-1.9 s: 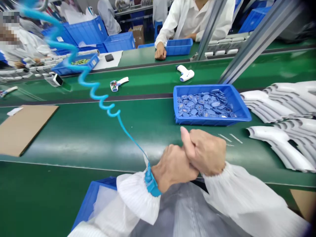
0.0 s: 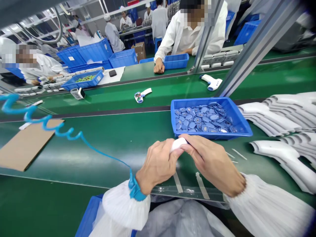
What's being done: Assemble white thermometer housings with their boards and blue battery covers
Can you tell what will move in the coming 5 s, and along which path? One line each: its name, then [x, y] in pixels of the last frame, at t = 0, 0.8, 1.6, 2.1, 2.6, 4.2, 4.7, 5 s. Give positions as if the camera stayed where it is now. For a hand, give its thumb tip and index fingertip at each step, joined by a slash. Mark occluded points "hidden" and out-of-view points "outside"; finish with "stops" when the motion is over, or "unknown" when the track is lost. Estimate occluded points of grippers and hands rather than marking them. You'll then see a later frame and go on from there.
white thermometer housing: [179, 144] [183, 163] [143, 109] [214, 82] stops
white thermometer housing with board: [142, 95] [142, 95] [142, 95] [158, 93] [183, 90] [188, 158] [185, 154] [186, 155]
white housing half shell: [282, 156] [282, 156] [282, 156] [282, 156] [282, 156] hidden [189, 162] [190, 162]
left hand: [179, 148]/[177, 149] [175, 151]/[173, 154] [135, 111]/[131, 123] unknown
right hand: [183, 144]/[176, 140] [188, 159]/[189, 175] [202, 126]/[200, 115] unknown

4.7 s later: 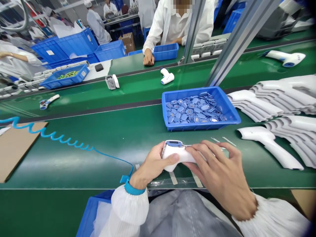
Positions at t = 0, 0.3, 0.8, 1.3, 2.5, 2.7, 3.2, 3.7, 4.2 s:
white thermometer housing with board: [177, 147] [178, 149] [172, 156] [182, 156] [138, 149] [146, 141] [173, 144] [176, 143] [179, 145]
white housing half shell: [182, 155] [183, 155] [171, 164] [181, 158] [141, 151] [148, 142] [173, 146] [175, 145] [178, 146]
blue battery cover: hidden hidden hidden hidden [170, 109] [177, 122] [184, 141] [187, 139] [191, 143]
left hand: [182, 156]/[179, 146] [183, 157]/[179, 148] [182, 167]/[182, 160] [192, 164]/[186, 155] [143, 136]/[144, 138] [154, 137]/[152, 135] [177, 150]/[179, 142] [179, 147]/[181, 140] [182, 147]/[182, 144]
right hand: [191, 156]/[189, 150] [187, 155]/[187, 149] [163, 142]/[171, 149] [184, 129]/[189, 149] [172, 111]/[169, 112] [176, 119]/[172, 119] [179, 143]/[170, 136] [185, 142]/[179, 132] [184, 145]/[179, 137]

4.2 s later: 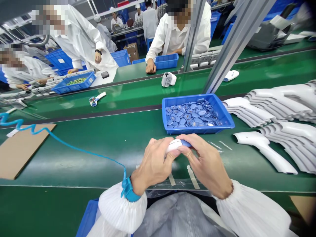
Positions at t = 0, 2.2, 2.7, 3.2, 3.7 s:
white thermometer housing with board: [174, 145] [141, 86] stops
white thermometer housing with board: [97, 99] [117, 90] [174, 128] [188, 150] [188, 147]
white housing half shell: [174, 147] [141, 86] stops
left hand: [177, 147]/[178, 145] [119, 95]/[115, 96] [159, 153]/[165, 148] [184, 154]/[186, 146] [184, 163]/[189, 150]

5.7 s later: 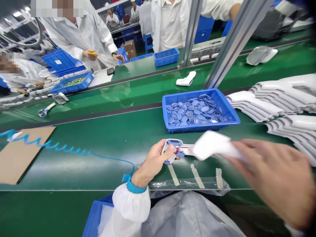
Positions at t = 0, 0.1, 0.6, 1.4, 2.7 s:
white thermometer housing with board: [180, 149] [173, 147] [181, 148] [176, 154] [155, 145]
white housing half shell: [220, 147] [192, 155] [180, 153] [175, 158] [156, 147]
left hand: [176, 144]/[179, 144] [177, 146]/[180, 144] [187, 157]/[178, 149] [185, 160]/[183, 152] [151, 151]/[151, 145]
right hand: [219, 159]/[220, 148] [207, 159]/[205, 149] [181, 151]/[179, 144] [173, 133]/[180, 150] [173, 116]/[169, 114]

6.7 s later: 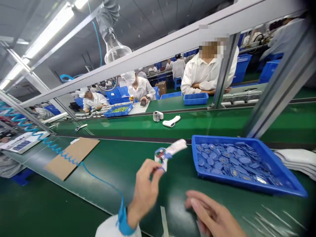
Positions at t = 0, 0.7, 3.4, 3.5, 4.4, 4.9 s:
white thermometer housing with board: [168, 153] [222, 215] [207, 207] [210, 209] [205, 206] [203, 204]
white housing half shell: hidden outside [212, 217] [211, 216] [204, 210] [200, 207]
left hand: [159, 169]/[162, 170] [235, 230]/[229, 218] [216, 225]/[211, 205] [216, 226]/[213, 205] [218, 231]/[221, 225] [204, 218]/[200, 207]

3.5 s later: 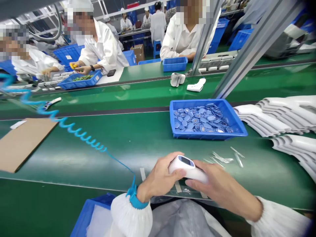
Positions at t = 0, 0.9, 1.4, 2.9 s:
white thermometer housing with board: [187, 165] [182, 162] [179, 160] [182, 148]
white housing half shell: [189, 171] [181, 167] [177, 165] [195, 148]
left hand: [187, 173]/[185, 158] [187, 175]/[189, 170] [177, 169]/[174, 162] [190, 153]/[189, 144]

